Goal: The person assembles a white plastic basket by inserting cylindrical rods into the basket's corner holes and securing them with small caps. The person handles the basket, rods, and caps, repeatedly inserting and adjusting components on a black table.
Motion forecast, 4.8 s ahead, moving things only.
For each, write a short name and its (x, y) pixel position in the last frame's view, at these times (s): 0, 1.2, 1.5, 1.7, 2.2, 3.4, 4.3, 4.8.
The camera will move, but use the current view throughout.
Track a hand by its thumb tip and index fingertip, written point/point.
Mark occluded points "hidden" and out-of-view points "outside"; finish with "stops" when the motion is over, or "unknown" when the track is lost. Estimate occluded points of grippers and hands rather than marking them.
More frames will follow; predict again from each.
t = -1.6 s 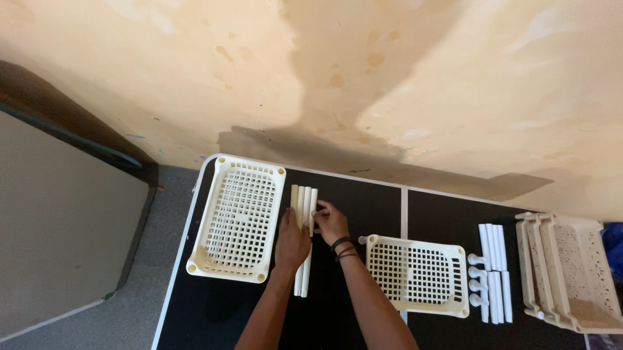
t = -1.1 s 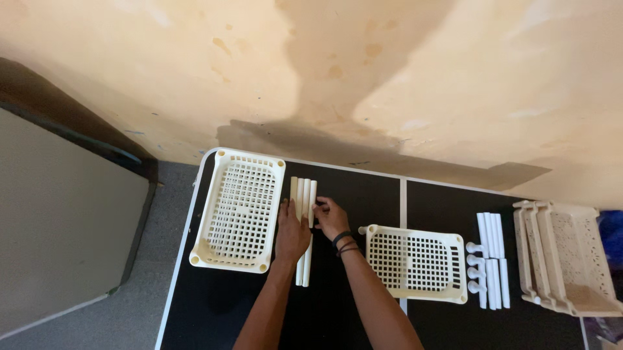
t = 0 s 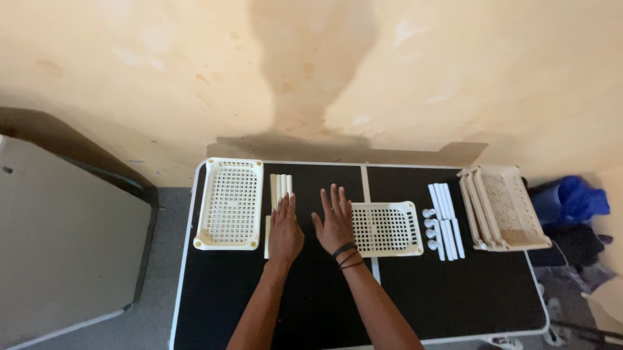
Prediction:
white perforated basket with short legs: (383, 229) (383, 229) (383, 229) (382, 233) (383, 231) (398, 240) (380, 224) (376, 226)
left hand: (294, 217)/(291, 195) (376, 255)/(361, 230) (367, 267)/(340, 239) (359, 261)/(341, 244) (358, 260)/(338, 242) (378, 231)/(348, 225) (364, 228)/(337, 209) (360, 231)/(336, 211)
right hand: (313, 213)/(324, 189) (411, 252)/(427, 226) (407, 265)/(422, 234) (411, 264)/(419, 235) (414, 258)/(424, 230) (424, 235)/(442, 217) (401, 220)/(407, 202) (398, 226)/(401, 211)

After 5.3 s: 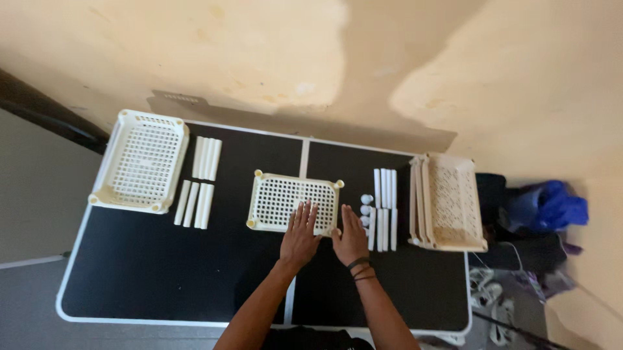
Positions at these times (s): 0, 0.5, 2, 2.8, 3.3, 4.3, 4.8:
left hand: (322, 236)/(314, 206) (325, 265)/(325, 235) (324, 245)/(330, 224) (324, 249)/(331, 226) stops
right hand: (334, 228)/(345, 205) (331, 254)/(340, 233) (341, 237)/(335, 227) (348, 241)/(338, 231) (349, 243)/(339, 232) (345, 240)/(335, 230) (340, 237)/(336, 230)

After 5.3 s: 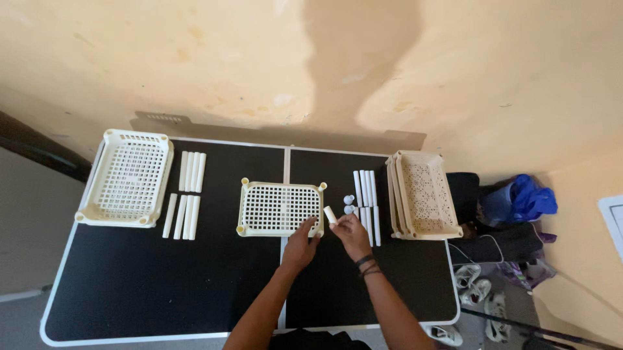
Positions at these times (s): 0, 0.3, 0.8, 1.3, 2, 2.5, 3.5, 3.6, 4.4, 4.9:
short cream plastic tube: (330, 216) (321, 216) (296, 224) (291, 227) (291, 234) (289, 231) (298, 229) (298, 229) (302, 240) (302, 234)
left hand: (319, 235)/(315, 217) (313, 211)/(321, 223) (291, 213)/(301, 219) (291, 224)/(295, 220) (287, 248)/(282, 227) (281, 242)/(279, 231) (288, 219)/(284, 206) (291, 220)/(285, 205) (298, 247)/(298, 234) (305, 245)/(300, 230)
right hand: (330, 225)/(337, 221) (324, 226)/(323, 225) (302, 233)/(295, 229) (300, 233)/(293, 229) (299, 220)/(289, 217) (301, 221)/(291, 213) (315, 234)/(297, 238) (313, 234)/(301, 238) (308, 233)/(294, 227) (312, 237)/(307, 231)

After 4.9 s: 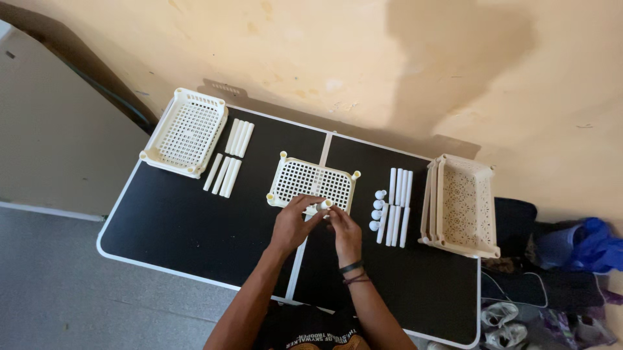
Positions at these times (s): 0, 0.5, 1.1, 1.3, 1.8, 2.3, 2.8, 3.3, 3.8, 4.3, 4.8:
short cream plastic tube: (324, 206) (318, 205) (239, 181) (224, 169) (230, 173) (237, 177) (242, 186) stops
left hand: (324, 213)/(323, 199) (313, 212)/(313, 198) (234, 188)/(237, 175) (217, 176)/(221, 163) (221, 169)/(226, 170) (232, 172)/(233, 175) (235, 188)/(238, 185) (223, 184)/(222, 179) (257, 206)/(257, 196) (266, 205)/(269, 193) (267, 204)/(272, 199)
right hand: (334, 213)/(331, 207) (313, 209)/(319, 195) (238, 183)/(246, 176) (225, 174)/(233, 167) (235, 178)/(240, 173) (240, 180)/(245, 177) (243, 187)/(247, 183) (245, 189)/(249, 181) (266, 198)/(269, 187) (264, 198)/(271, 188) (269, 199)/(276, 200)

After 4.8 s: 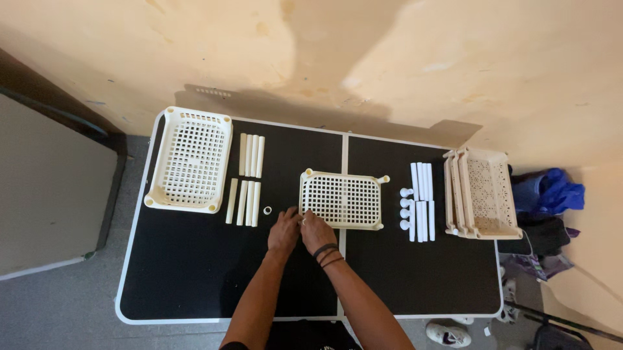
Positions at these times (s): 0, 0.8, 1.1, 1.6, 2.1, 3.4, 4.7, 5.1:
short cream plastic tube: (303, 220) hidden hidden hidden (320, 219) (362, 214) stops
left hand: (298, 226)/(301, 219) (297, 224)/(301, 211) (299, 224)/(299, 205) (298, 224)/(300, 214) (304, 223)/(302, 207) (369, 226)/(363, 216) (378, 215)/(380, 220) (377, 231)/(366, 219)
right hand: (302, 223)/(309, 221) (305, 225)/(302, 211) (307, 225)/(302, 215) (305, 223)/(301, 216) (326, 223)/(329, 214) (385, 224)/(379, 215) (380, 216)/(367, 211) (382, 212)/(375, 204)

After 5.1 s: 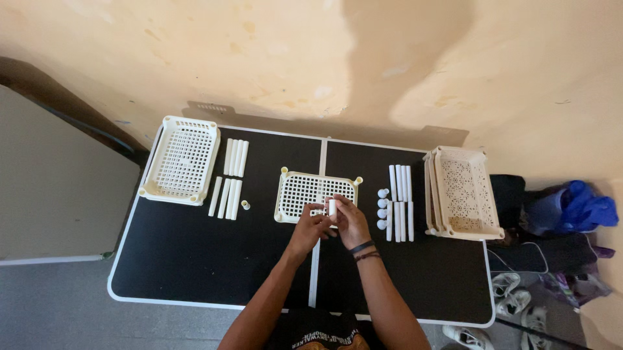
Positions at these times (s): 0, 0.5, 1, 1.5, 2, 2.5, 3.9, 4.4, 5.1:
left hand: (329, 217)/(323, 208) (330, 218)/(327, 216) (322, 211)/(321, 207) (326, 203)/(331, 204) (326, 208)/(329, 198) (327, 218)/(326, 209) (326, 213)/(327, 212) (327, 207)/(330, 203) (338, 214)/(343, 213)
right hand: (341, 203)/(336, 197) (341, 202)/(337, 196) (340, 215)/(340, 209) (347, 219)/(343, 216) (339, 218)/(342, 212) (345, 212)/(344, 203) (349, 213)/(342, 208) (342, 216)/(335, 211) (350, 211)/(343, 205)

